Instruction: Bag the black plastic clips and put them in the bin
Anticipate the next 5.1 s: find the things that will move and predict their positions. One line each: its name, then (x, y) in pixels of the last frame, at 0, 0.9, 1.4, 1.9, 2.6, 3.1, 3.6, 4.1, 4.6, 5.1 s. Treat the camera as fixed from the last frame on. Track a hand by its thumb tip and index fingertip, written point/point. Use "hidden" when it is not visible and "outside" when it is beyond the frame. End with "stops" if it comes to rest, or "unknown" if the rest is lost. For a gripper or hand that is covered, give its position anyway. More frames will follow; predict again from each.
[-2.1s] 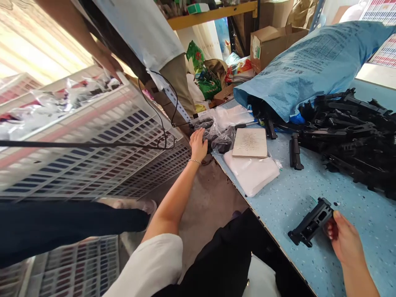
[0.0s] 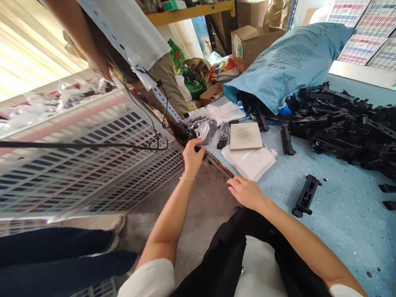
black plastic clip pair: (306, 196) (306, 196) (301, 198) (306, 195) (281, 229) (283, 199) (305, 181) (311, 200) (329, 208) (329, 208)
black plastic clip pair: (287, 139) (287, 139) (287, 139) (287, 139) (287, 139) (287, 139) (287, 139) (287, 139) (303, 163) hidden
left hand: (206, 147)/(204, 142) (219, 177)/(219, 170) unknown
right hand: (230, 187)/(228, 185) (311, 206)/(311, 199) (299, 199)/(304, 191) (305, 196)/(309, 185) (300, 212)/(302, 213) (274, 217)/(275, 226) (300, 201)/(299, 210) (302, 210)/(305, 219) (321, 175)/(321, 175) (308, 182)/(313, 186)

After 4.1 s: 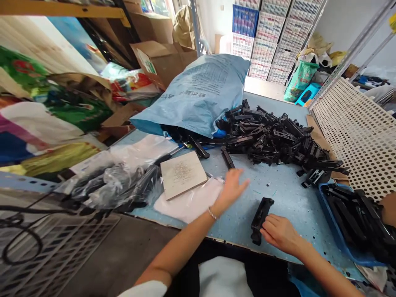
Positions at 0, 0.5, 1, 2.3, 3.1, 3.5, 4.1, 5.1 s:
black plastic clip pair: (262, 219) (271, 226) stops
black plastic clip pair: (228, 161) (246, 186) hidden (258, 233) stops
black plastic clip pair: hidden hidden hidden (275, 182) (241, 199) (237, 210) (255, 218) (255, 218)
black plastic clip pair: hidden hidden hidden hidden hidden hidden (250, 189) (229, 206)
left hand: (250, 179)/(244, 173) (247, 190)/(246, 169) unknown
right hand: (259, 229)/(264, 234) (262, 192)/(262, 189) (255, 203)/(260, 202) (284, 177)/(279, 163) (243, 216)/(249, 211) (247, 194)/(247, 192) (259, 189)/(252, 197) (231, 230)/(236, 234)

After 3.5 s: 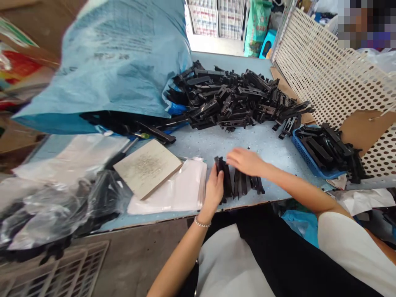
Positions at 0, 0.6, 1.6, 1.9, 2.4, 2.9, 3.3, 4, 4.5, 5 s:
black plastic clip pair: (224, 177) (241, 177) stops
black plastic clip pair: hidden (229, 154) (213, 177) (221, 182) (224, 181) (228, 179) (231, 178) stops
black plastic clip pair: hidden (248, 138) (248, 138) (254, 139) (227, 162) (201, 177) (204, 181) (207, 182) (200, 182) (177, 176)
clear plastic bag: hidden hidden hidden hidden hidden hidden hidden (180, 187) (180, 186) (169, 192)
left hand: (223, 171)/(220, 163) (227, 154)/(229, 148) (213, 170)/(214, 165) (223, 176)/(214, 166) (234, 172)/(225, 157) (215, 171)/(208, 157) (212, 178)/(203, 166) (216, 180)/(203, 170) (188, 184)/(183, 189) (166, 192)/(176, 189)
right hand: (228, 160)/(228, 159) (238, 150)/(235, 161) (222, 196)/(229, 198) (258, 143)/(260, 137) (242, 167)/(240, 163) (218, 192)/(227, 192) (245, 179)/(241, 168) (225, 202)/(222, 180) (224, 186)/(223, 174) (196, 175)/(193, 177)

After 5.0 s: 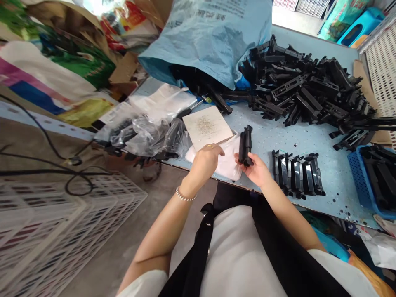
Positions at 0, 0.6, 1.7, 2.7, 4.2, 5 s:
black plastic clip pair: (288, 174) (288, 174) (288, 174) (288, 174) (293, 171) (263, 141)
black plastic clip pair: (277, 171) (277, 171) (282, 170) (251, 147) (166, 114) (166, 114)
black plastic clip pair: (246, 146) (239, 166) hidden (159, 125) stops
clear plastic bag: (225, 157) (232, 151) hidden (159, 125) stops
clear plastic bag: hidden hidden (228, 157) (226, 155) (134, 115) (134, 115)
left hand: (217, 155)/(225, 156) (216, 158)/(228, 147) unknown
right hand: (245, 152)/(241, 152) (249, 168)/(237, 176) (273, 179)/(279, 172) (251, 155)/(243, 158) (288, 182)/(297, 176) (264, 149)/(254, 153)

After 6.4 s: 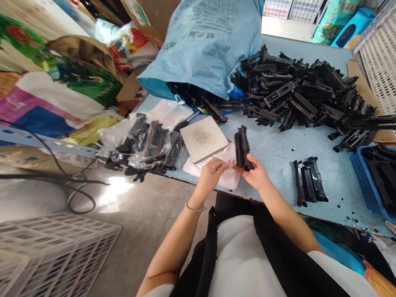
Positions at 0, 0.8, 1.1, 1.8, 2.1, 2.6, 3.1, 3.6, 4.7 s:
black plastic clip pair: (303, 181) (303, 181) (303, 181) (303, 181) (303, 181) (302, 175) (275, 171) (254, 170) (231, 165)
black plastic clip pair: (243, 149) (268, 159) (260, 188) (238, 166) (146, 129) (136, 133) stops
clear plastic bag: (225, 167) (238, 161) (233, 161) (239, 163) (146, 129) (136, 133) stops
clear plastic bag: hidden hidden hidden hidden (226, 165) (226, 165) (228, 165) (229, 164) (231, 157)
left hand: (228, 164)/(227, 170) (228, 168)/(237, 159) (234, 173)/(249, 157) (243, 190)/(246, 172) (153, 159)/(157, 151) (209, 167)/(210, 160) (230, 162)/(227, 163) (218, 167)/(225, 157) (240, 187)/(244, 171)
right hand: (248, 154)/(243, 156) (270, 172)/(265, 170) (273, 191)/(261, 201) (244, 184)/(241, 178) (245, 196)/(238, 191) (291, 184)/(296, 172) (276, 178)/(268, 172) (257, 173)/(246, 178) (243, 180)/(231, 170)

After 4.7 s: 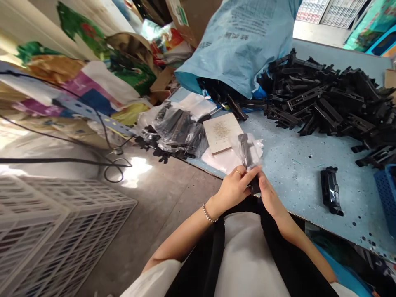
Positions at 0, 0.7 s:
black plastic clip pair: (331, 191) (330, 181)
black plastic clip pair: (249, 161) (177, 123)
clear plastic bag: (249, 154) (176, 120)
left hand: (253, 184)/(259, 169) (177, 145)/(187, 136)
right hand: (259, 177)/(247, 166) (306, 184)/(308, 176)

